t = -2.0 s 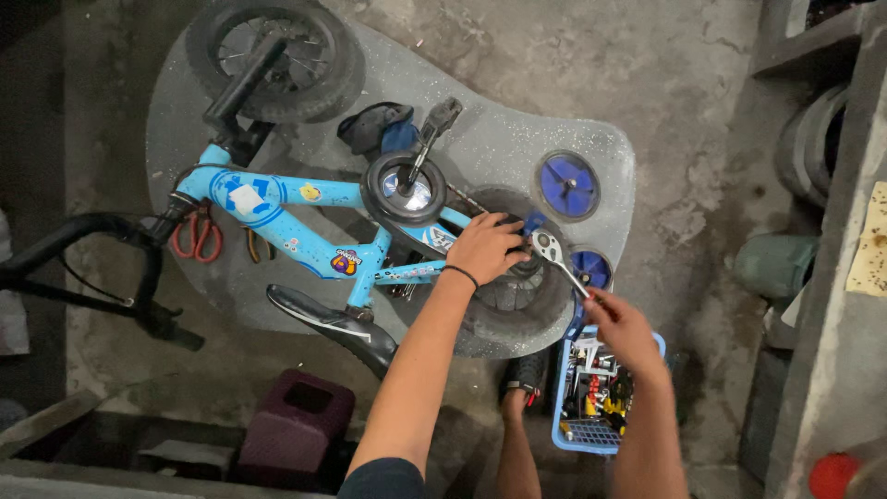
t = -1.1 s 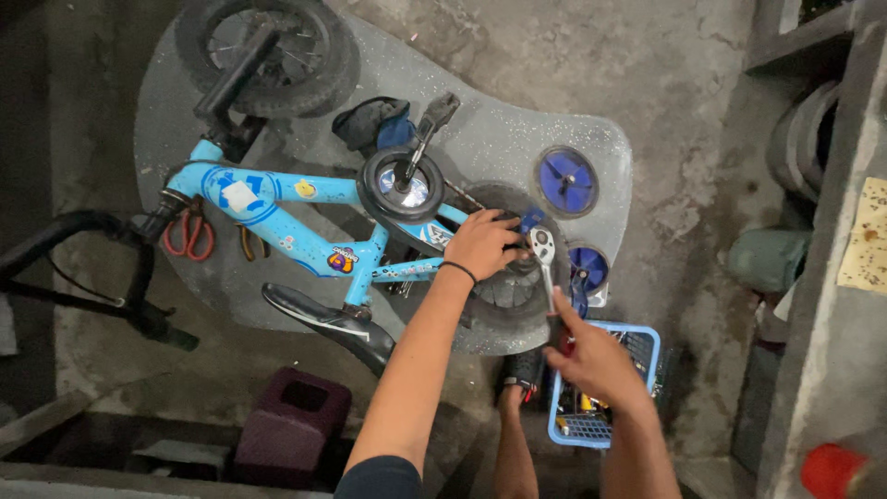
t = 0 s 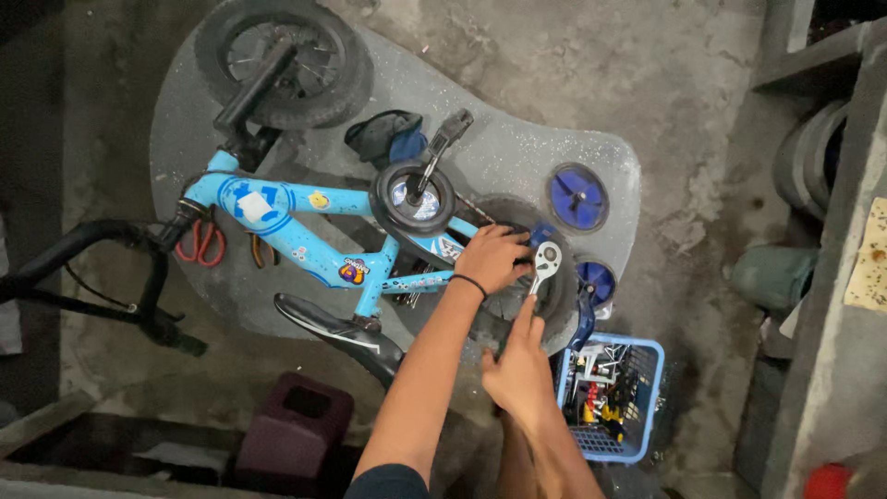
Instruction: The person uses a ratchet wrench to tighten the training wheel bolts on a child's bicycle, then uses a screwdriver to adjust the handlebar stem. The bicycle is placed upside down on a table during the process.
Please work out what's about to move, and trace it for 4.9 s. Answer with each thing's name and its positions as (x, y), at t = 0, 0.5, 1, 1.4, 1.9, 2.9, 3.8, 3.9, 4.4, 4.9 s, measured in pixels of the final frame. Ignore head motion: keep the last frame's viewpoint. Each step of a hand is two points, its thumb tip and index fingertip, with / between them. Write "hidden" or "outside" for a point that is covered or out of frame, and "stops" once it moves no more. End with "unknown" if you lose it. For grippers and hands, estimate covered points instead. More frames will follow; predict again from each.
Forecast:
ratchet wrench with red and black handle: (529, 299) (596, 276) (549, 308) (539, 308) (601, 267) (575, 299) (518, 301) (518, 302) (573, 302) (596, 281)
left hand: (528, 270)/(531, 254) (535, 274)/(531, 260) (534, 271)/(535, 254) (529, 272)/(532, 255) (518, 267)/(532, 232) (517, 262)/(531, 251) stops
right hand: (488, 352)/(539, 296) (622, 291)/(607, 257) (533, 375)/(566, 322) (513, 377)/(547, 306) (611, 265)/(614, 241) (585, 362)/(593, 297) (469, 341)/(529, 296) (472, 341)/(530, 292) (584, 364)/(586, 298) (607, 289)/(612, 274)

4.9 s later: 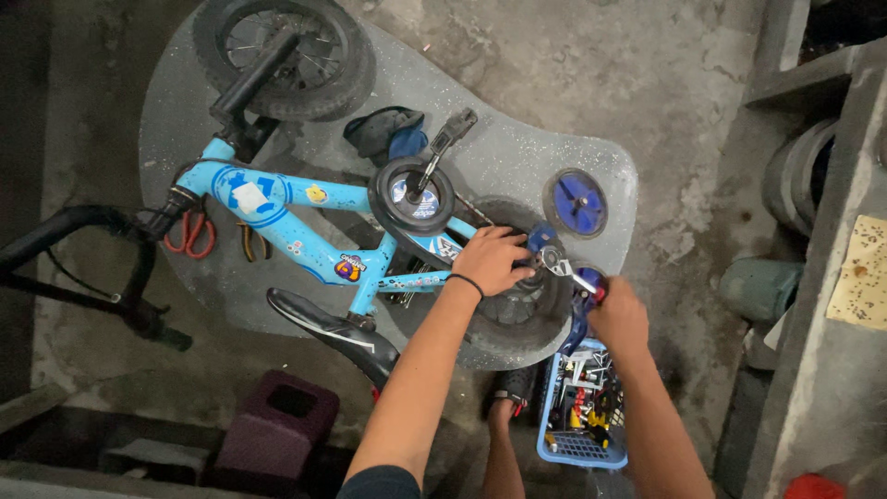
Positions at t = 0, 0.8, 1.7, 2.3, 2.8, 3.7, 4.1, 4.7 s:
ratchet wrench with red and black handle: (589, 287) (525, 314) (572, 304) (538, 313) (593, 266) (537, 311) (590, 281) (556, 312)
right hand: (599, 295)/(605, 280) (495, 354)/(530, 301) (564, 344)/(585, 303) (509, 368)/(548, 307) (604, 268)/(610, 246) (510, 375)/(549, 319) (606, 294)/(607, 283) (550, 363)/(570, 320)

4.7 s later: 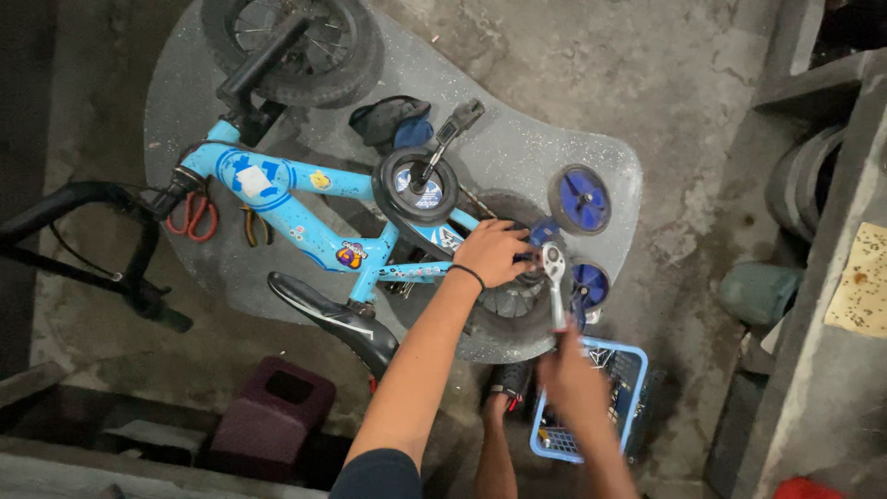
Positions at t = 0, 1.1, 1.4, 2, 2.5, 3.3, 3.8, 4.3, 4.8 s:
ratchet wrench with red and black handle: (557, 310) (594, 277) (533, 311) (558, 308) (594, 274) (538, 311) (596, 252) (531, 306) (571, 300)
right hand: (549, 362)/(570, 319) (611, 286)/(617, 275) (504, 362)/(550, 319) (554, 379)/(574, 319) (602, 277)/(614, 257) (508, 371)/(552, 321) (607, 250)/(613, 243) (494, 356)/(539, 312) (579, 359)/(582, 305)

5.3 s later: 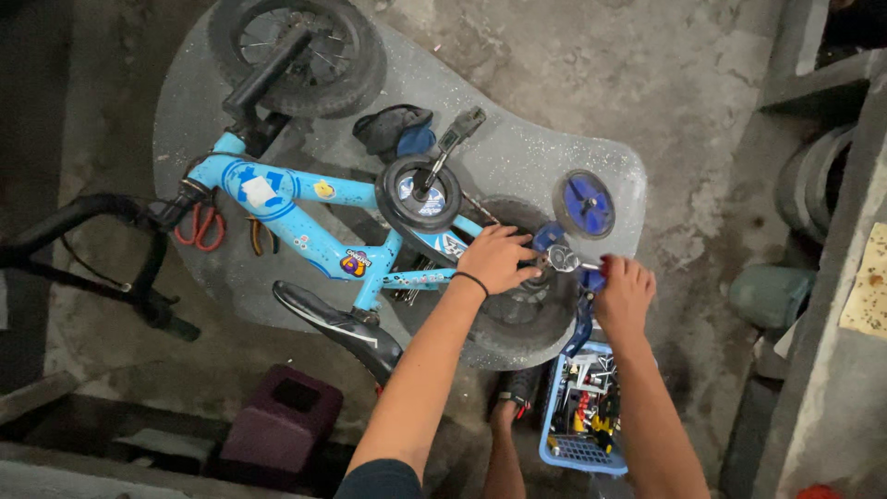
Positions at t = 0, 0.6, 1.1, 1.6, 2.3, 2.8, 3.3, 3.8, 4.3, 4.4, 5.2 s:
ratchet wrench with red and black handle: (600, 269) (522, 303) (588, 301) (576, 287) (578, 281) (569, 297) (562, 308) (572, 232) (557, 304) (550, 307) (572, 234)
left hand: (536, 275)/(534, 257) (531, 274)/(536, 257) (536, 273)/(536, 254) (525, 268)/(520, 249) (524, 272)/(517, 253) (522, 272)/(519, 256) (521, 267)/(520, 252) (524, 265)/(520, 252) (524, 265)/(523, 252) (523, 266)/(526, 252) (523, 266)/(517, 250)
right hand: (607, 274)/(605, 257) (470, 346)/(526, 302) (595, 337)/(597, 298) (581, 297)/(590, 281) (577, 283)/(579, 275) (563, 312)/(573, 287) (553, 319)/(567, 303) (567, 237)/(569, 228) (553, 326)/(563, 304) (547, 331)/(553, 308) (572, 237)/(576, 231)

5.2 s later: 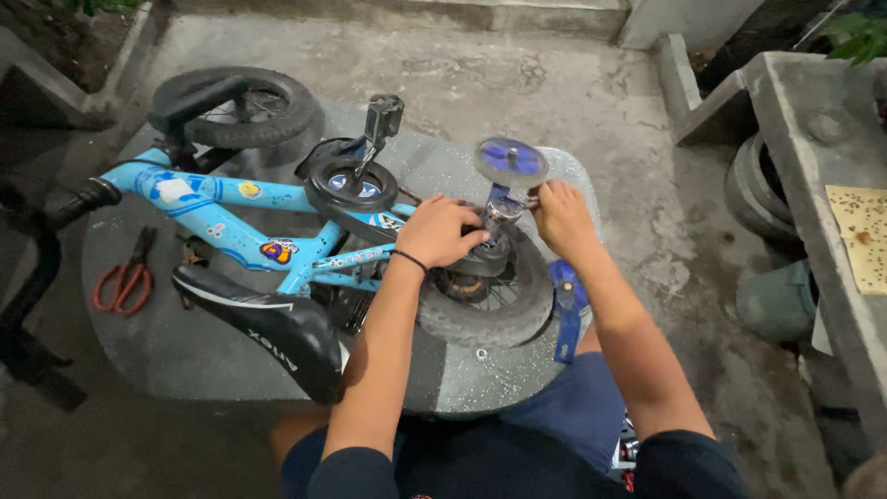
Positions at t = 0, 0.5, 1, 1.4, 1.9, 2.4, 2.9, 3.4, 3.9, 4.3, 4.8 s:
ratchet wrench with red and black handle: (534, 202) (553, 250) (545, 249) (533, 203) (555, 234) (551, 237) (535, 210) (548, 252) (546, 222) (549, 225) (541, 253)
right hand: (535, 206)/(537, 196) (550, 265)/(553, 235) (552, 262)/(544, 238) (534, 204)/(528, 192) (555, 245)/(552, 225) (557, 253)/(545, 227) (538, 214)/(534, 201) (548, 260)/(547, 238) (547, 230)/(543, 217) (546, 228)/(546, 218) (527, 270)/(537, 241)

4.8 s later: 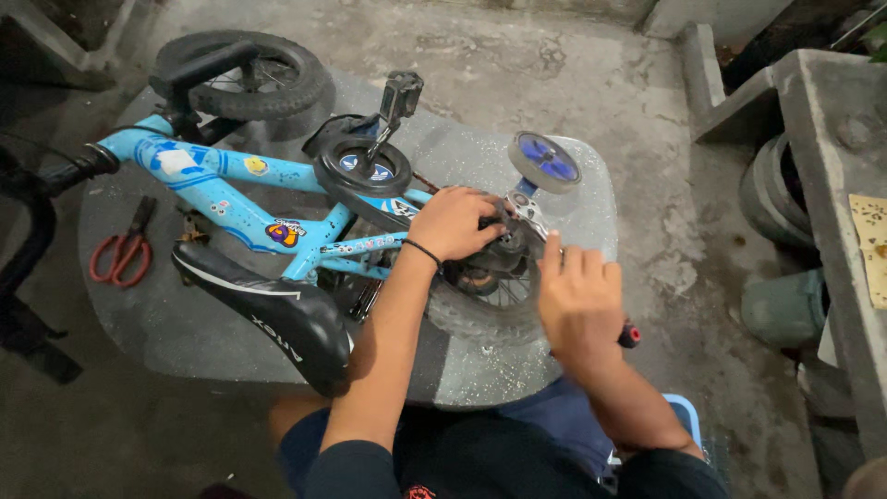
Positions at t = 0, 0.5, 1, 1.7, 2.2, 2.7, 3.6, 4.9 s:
ratchet wrench with red and black handle: (559, 249) (555, 207) (561, 247) (558, 215) (566, 246) (567, 249) (553, 253) (553, 209)
right hand: (543, 266)/(555, 236) (548, 214)/(547, 197) (547, 256)/(556, 227) (545, 221)/(546, 201) (550, 257)/(552, 218) (529, 247)/(546, 221) (545, 256)/(540, 213) (543, 214)/(535, 194)

